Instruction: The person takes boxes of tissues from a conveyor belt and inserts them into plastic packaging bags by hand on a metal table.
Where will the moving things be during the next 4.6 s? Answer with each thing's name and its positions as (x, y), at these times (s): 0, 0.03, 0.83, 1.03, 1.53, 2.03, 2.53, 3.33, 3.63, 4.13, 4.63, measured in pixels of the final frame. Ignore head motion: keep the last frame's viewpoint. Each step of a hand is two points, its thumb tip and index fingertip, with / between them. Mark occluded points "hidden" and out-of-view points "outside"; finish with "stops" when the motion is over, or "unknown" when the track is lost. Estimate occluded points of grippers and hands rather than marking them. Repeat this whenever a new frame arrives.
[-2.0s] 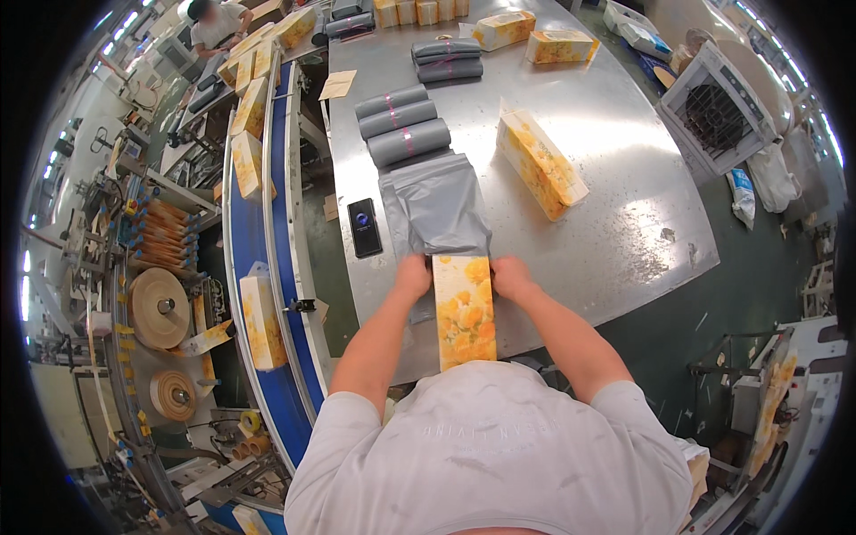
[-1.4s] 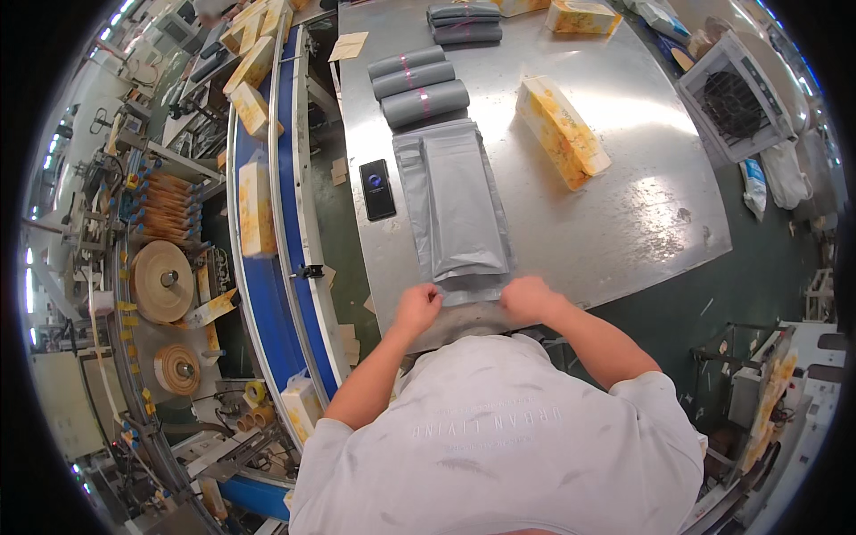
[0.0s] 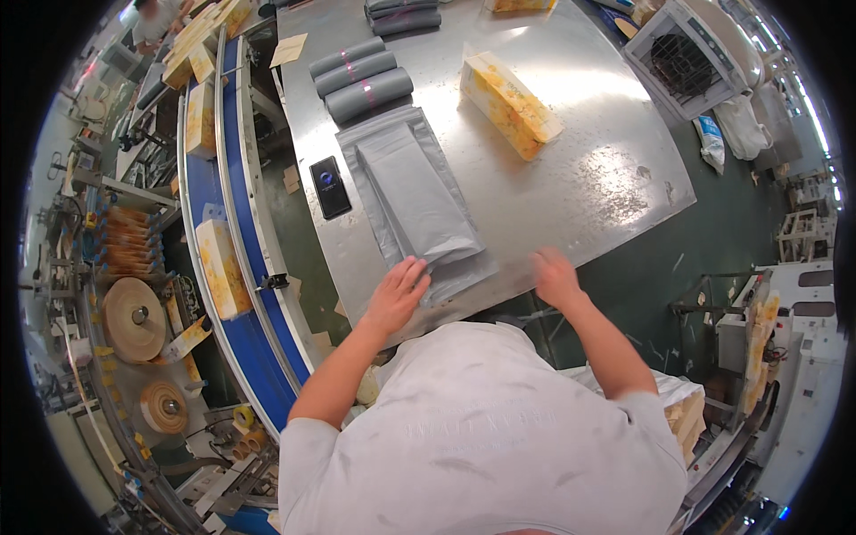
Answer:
gray plastic mailer bag: (416, 198) (415, 197) (404, 184) (403, 186) (497, 174) (658, 184) stops
yellow floral tissue pack: hidden hidden hidden hidden hidden hidden (257, 375) (197, 294) (231, 269) (439, 260) (458, 279)
left hand: (414, 292)/(422, 281) (415, 290)/(424, 280) (386, 239)/(388, 247) (397, 239)/(388, 234) (435, 267)/(419, 237) (433, 258)/(418, 224) (383, 293)/(363, 274) (216, 303)/(211, 294) (250, 280)/(261, 270) (420, 259)/(400, 235) (420, 266)/(406, 242)
right hand: (542, 278)/(536, 269) (529, 269)/(518, 259) (454, 209)/(459, 213) (444, 214)/(449, 207) (544, 224)/(546, 191) (670, 224)/(677, 200) (492, 233)/(486, 216) (436, 262)/(429, 233) (431, 249)/(430, 228) (445, 251)/(449, 223) (473, 245)/(463, 234)

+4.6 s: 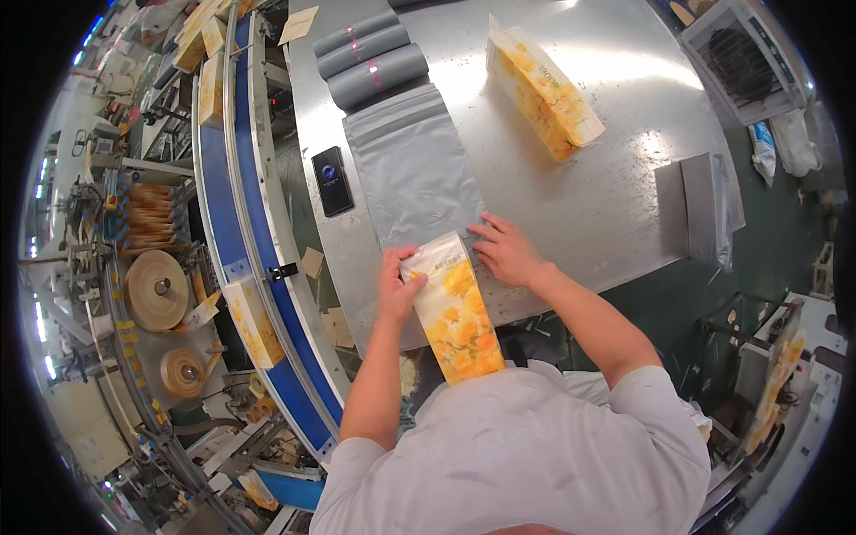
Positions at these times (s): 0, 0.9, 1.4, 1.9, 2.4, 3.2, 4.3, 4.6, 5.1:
gray plastic mailer bag: (424, 185) (430, 177) (436, 180) (443, 213) (425, 202) (430, 208) (420, 180) (456, 208) (694, 203)
left hand: (423, 275)/(411, 247) (445, 255)/(415, 239) (417, 280)/(409, 260) (417, 300)/(415, 295) (415, 304)/(412, 306) (410, 316)/(410, 303) (404, 240)/(395, 233) (447, 293)/(439, 262) (463, 306)/(464, 290)
right hand: (485, 257)/(475, 243) (490, 268)/(465, 246) (474, 243)/(477, 242) (494, 295)/(500, 291) (449, 306)/(449, 300) (582, 361)/(582, 354) (457, 223)/(469, 213) (487, 250)/(501, 226) (691, 251)/(710, 241)

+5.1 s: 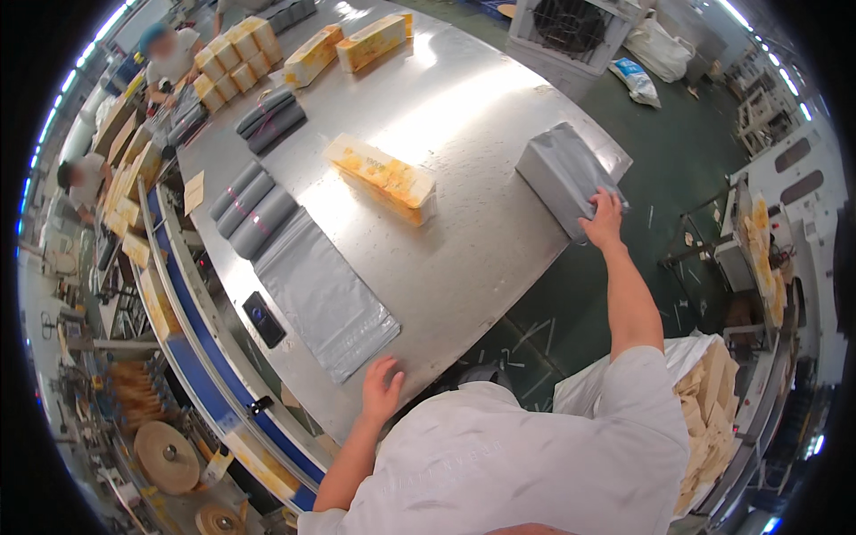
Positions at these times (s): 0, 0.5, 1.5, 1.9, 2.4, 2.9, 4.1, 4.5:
yellow floral tissue pack: hidden outside (208, 469) (343, 379) (352, 381) (356, 388) hidden hidden
gray plastic mailer bag: (329, 302) (329, 302) (329, 302) (329, 302) (306, 283) (305, 306) (330, 322) (317, 326)
left hand: (399, 377)/(393, 364) (340, 427)/(329, 421) (256, 452)/(221, 448) (343, 353)/(316, 342) (346, 342)/(331, 326) (352, 364)/(337, 349) (374, 394)/(368, 395) (369, 395)/(371, 395)
right hand: (581, 223)/(592, 202) (521, 246)/(522, 229) (353, 358)/(343, 329) (377, 357)/(371, 333) (370, 322)/(349, 305) (373, 316)/(368, 310) (387, 388)/(377, 374) (369, 395)/(363, 389)

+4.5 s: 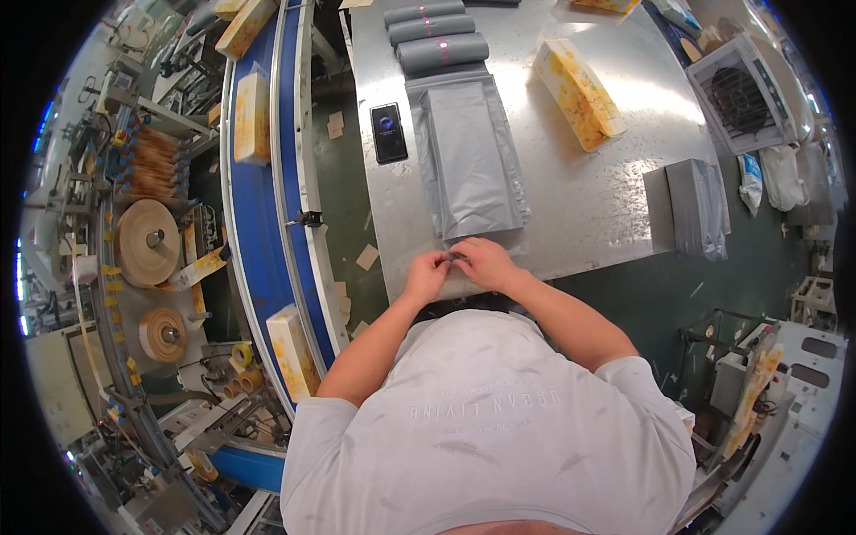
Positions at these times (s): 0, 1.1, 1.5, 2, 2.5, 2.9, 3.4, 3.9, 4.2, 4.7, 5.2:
gray plastic mailer bag: (471, 163) (472, 170) (473, 155) (471, 148) (480, 152) (655, 211) (684, 215) (677, 208) stops
yellow floral tissue pack: hidden hidden hidden hidden hidden hidden (299, 357) (263, 304) (249, 262) (471, 213) (504, 232)
gray plastic mailer bag: hidden hidden hidden hidden hidden (468, 147) (468, 147) (468, 147) (468, 147) (468, 147) (466, 128)
left hand: (450, 263)/(450, 265) (447, 280)/(443, 277) (450, 250)/(459, 243) (439, 202)/(434, 218) (478, 232)/(463, 208) (481, 261)/(482, 230) (469, 268)/(468, 240) (297, 314)/(266, 306) (273, 284)/(245, 274) (445, 262)/(429, 230) (448, 186)/(427, 161)
right hand: (460, 261)/(457, 253) (609, 331)/(607, 331) (537, 236)/(521, 231) (512, 190)/(510, 197) (503, 196)/(513, 186) (659, 256)/(679, 239) (639, 212)/(654, 203) (487, 224)/(484, 198) (487, 228)/(484, 198) (482, 217)/(492, 191) (502, 201)/(498, 180)

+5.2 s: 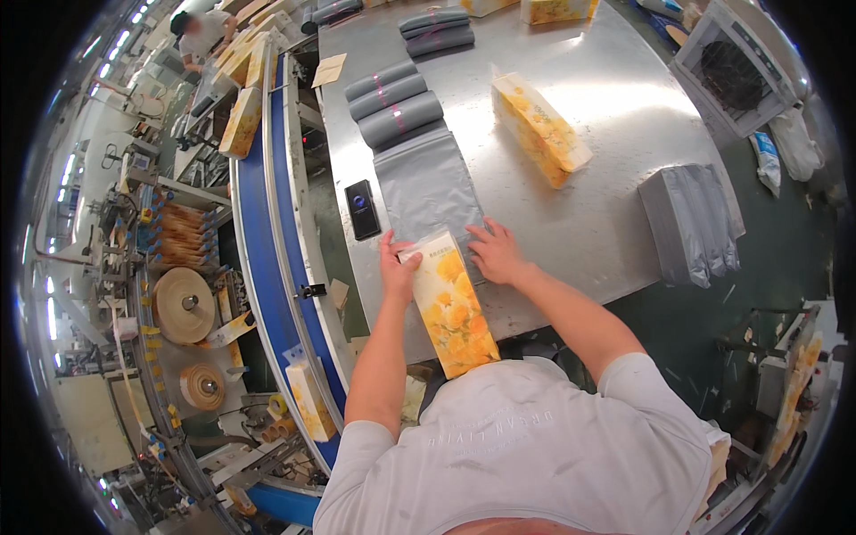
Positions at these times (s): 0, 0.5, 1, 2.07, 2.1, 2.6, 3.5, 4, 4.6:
gray plastic mailer bag: (432, 194) (430, 190) (411, 189) (445, 227) (443, 227) (449, 237) (443, 216) (446, 212) (655, 221)
left hand: (421, 253)/(401, 231) (445, 245)/(424, 233) (412, 249)/(409, 246) (432, 319)/(433, 316) (432, 319)/(433, 315) (430, 333)/(429, 323) (425, 286)/(421, 293) (452, 273)/(437, 252) (483, 324)/(485, 305)
right hand: (477, 259)/(470, 238) (482, 267)/(464, 241) (479, 249)/(480, 247) (438, 318)/(437, 311) (436, 319)/(435, 312) (606, 380)/(608, 378) (501, 262)/(500, 267) (470, 255)/(487, 241) (654, 271)/(677, 254)

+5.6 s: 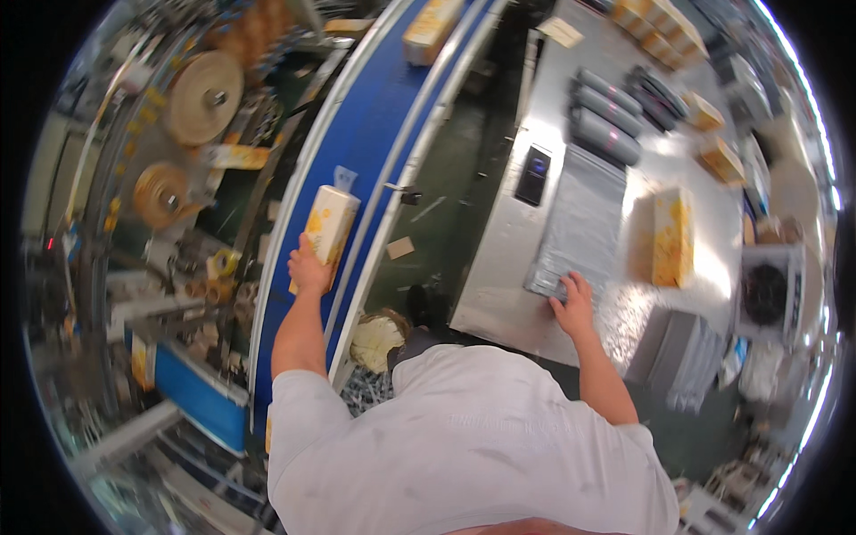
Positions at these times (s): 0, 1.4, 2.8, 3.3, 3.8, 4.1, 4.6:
yellow floral tissue pack: (325, 237) (562, 316) (557, 307) (550, 322) hidden hidden hidden
gray plastic mailer bag: (580, 234) (596, 217) (606, 247) (600, 267) (574, 257) (580, 258) (572, 267)
left hand: (328, 265)/(301, 235) (574, 274)/(581, 251) (527, 300)/(521, 298) (540, 292)/(538, 288) (509, 313)/(503, 309) (508, 318)/(506, 317) (504, 335)/(503, 333)
right hand: (554, 300)/(564, 280) (594, 284)/(597, 257) (578, 317)/(576, 317) (576, 332)/(576, 331) (563, 347)/(559, 341) (534, 326)/(536, 318) (561, 400)/(561, 401)

